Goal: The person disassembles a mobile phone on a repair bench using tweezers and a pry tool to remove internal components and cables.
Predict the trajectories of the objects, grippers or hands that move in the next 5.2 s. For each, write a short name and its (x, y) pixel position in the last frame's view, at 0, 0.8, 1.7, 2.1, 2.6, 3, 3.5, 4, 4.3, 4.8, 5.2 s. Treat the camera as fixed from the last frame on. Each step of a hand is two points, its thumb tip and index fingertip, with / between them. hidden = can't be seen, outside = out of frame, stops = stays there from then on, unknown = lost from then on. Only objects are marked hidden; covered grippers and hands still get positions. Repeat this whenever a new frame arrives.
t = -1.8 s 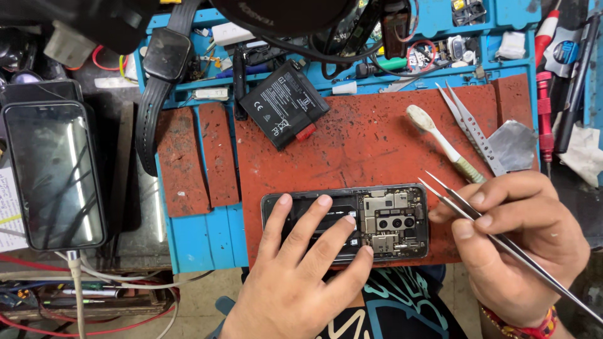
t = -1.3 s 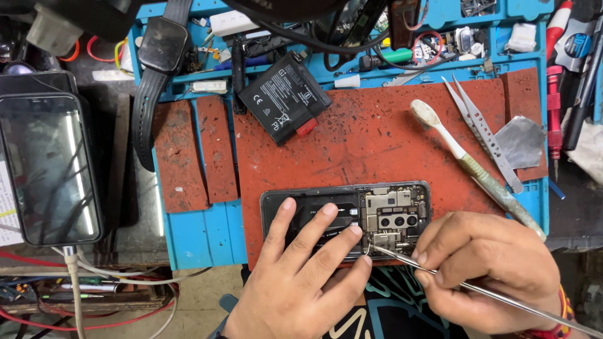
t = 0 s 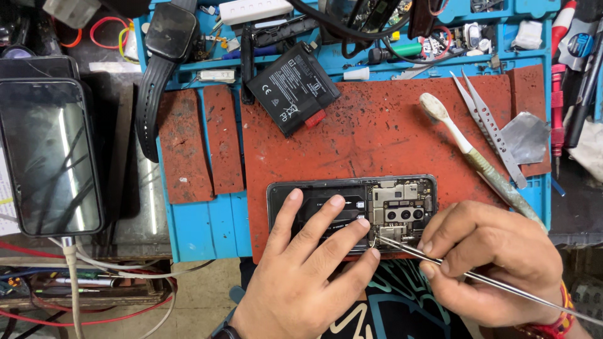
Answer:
left hand: (363, 280)/(369, 257) (362, 277)/(369, 255) (358, 272)/(356, 261) (359, 276)/(365, 255) (354, 276)/(356, 260) (357, 275)/(370, 251) (360, 271)/(372, 245) (361, 273)/(371, 242) (360, 271)/(371, 242) (361, 272)/(371, 242) (359, 274)/(367, 249)

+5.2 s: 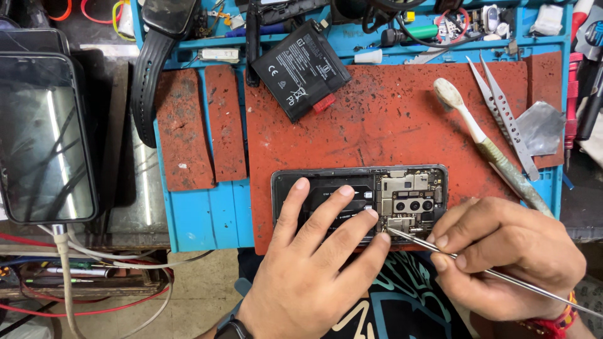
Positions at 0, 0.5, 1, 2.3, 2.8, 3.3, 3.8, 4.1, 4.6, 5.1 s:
left hand: (368, 269)/(377, 243) (372, 268)/(368, 255) (369, 267)/(377, 246) (372, 264)/(383, 237) stops

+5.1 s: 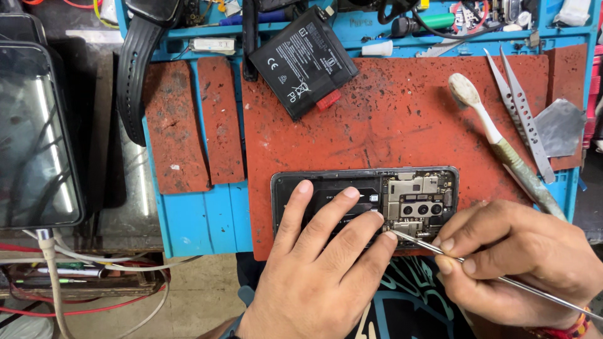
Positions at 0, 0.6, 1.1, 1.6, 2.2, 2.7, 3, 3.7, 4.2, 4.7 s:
long metal tweezers: (502, 278) (503, 280) (502, 279) (509, 279) (502, 283) (507, 277) (509, 276) (477, 301) (476, 296) (480, 297)
left hand: (378, 264)/(387, 238) (380, 265)/(388, 239) (379, 266)/(387, 238) (376, 270)/(386, 241) (378, 265)/(386, 238) (366, 281)/(371, 260) (367, 283)/(374, 263) (330, 269)/(333, 254) (334, 271)/(339, 254) (336, 270)/(340, 256)
right hand: (436, 255)/(475, 264) (437, 257)/(478, 265) (435, 258)/(474, 265) (448, 260)/(487, 267) (438, 261)/(477, 268) (449, 253)/(484, 264) (449, 253)/(485, 263) (405, 277)/(443, 285) (406, 272)/(444, 278) (410, 275)/(447, 279)

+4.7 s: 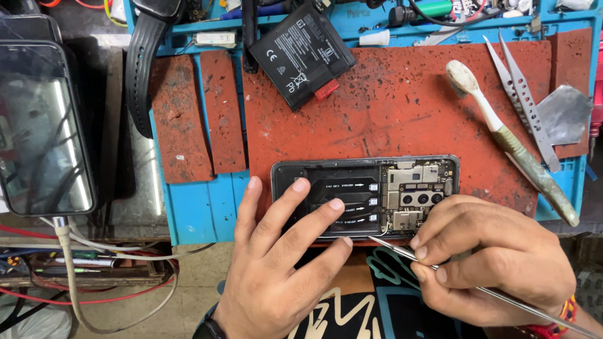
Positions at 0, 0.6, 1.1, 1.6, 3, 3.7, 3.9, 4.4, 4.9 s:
long metal tweezers: (481, 289) (493, 292) (499, 286) (503, 282) (459, 268) (455, 268) (452, 268) stops
left hand: (338, 262)/(342, 248) (336, 260)/(343, 247) (358, 268)/(370, 244) (377, 263)/(386, 239) (379, 257)/(387, 236) (380, 267)/(390, 243) (380, 265)/(391, 242) (387, 263)/(394, 242) (386, 263)/(393, 241)
right hand: (411, 267)/(448, 271) (423, 269)/(461, 273) (429, 261)/(468, 269) (438, 257)/(477, 263) (415, 241)/(407, 231) (414, 233)/(402, 229) (412, 234)/(401, 225) (406, 238)/(401, 227) (406, 236)/(402, 225)

